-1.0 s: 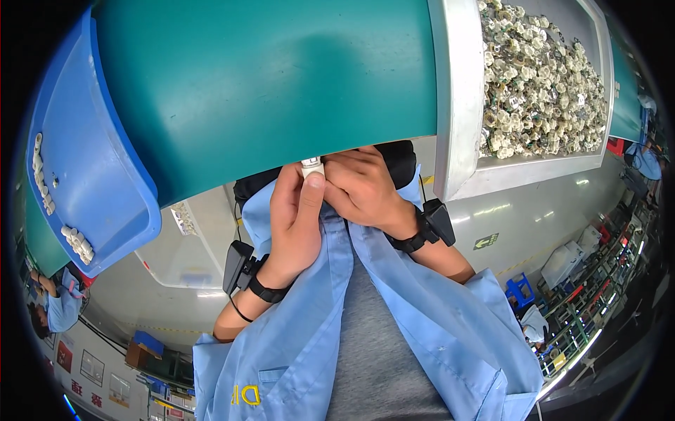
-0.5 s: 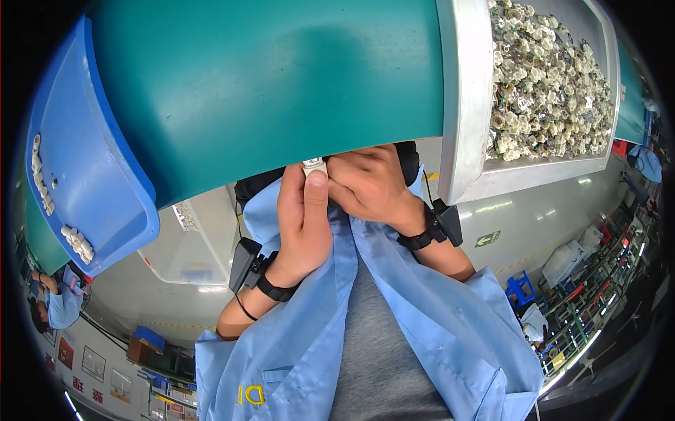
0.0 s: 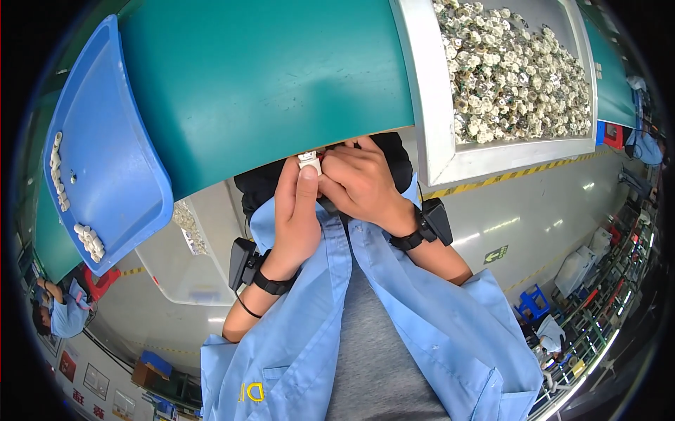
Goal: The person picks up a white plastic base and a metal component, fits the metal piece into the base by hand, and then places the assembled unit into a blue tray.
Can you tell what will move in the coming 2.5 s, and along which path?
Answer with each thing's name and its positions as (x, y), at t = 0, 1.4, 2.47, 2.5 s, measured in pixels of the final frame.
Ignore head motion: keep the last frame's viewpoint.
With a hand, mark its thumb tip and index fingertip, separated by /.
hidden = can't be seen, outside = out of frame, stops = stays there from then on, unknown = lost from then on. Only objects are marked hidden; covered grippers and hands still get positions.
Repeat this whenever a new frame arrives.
white plastic base with metal insert: (309, 162) (470, 60) hidden hidden
left hand: (305, 166)/(321, 150) (311, 149)/(341, 138) (278, 142)/(271, 147) (265, 143)/(259, 149)
right hand: (318, 175)/(334, 176) (423, 67)/(423, 35) (506, 14)/(505, 5) (503, 14)/(503, 6)

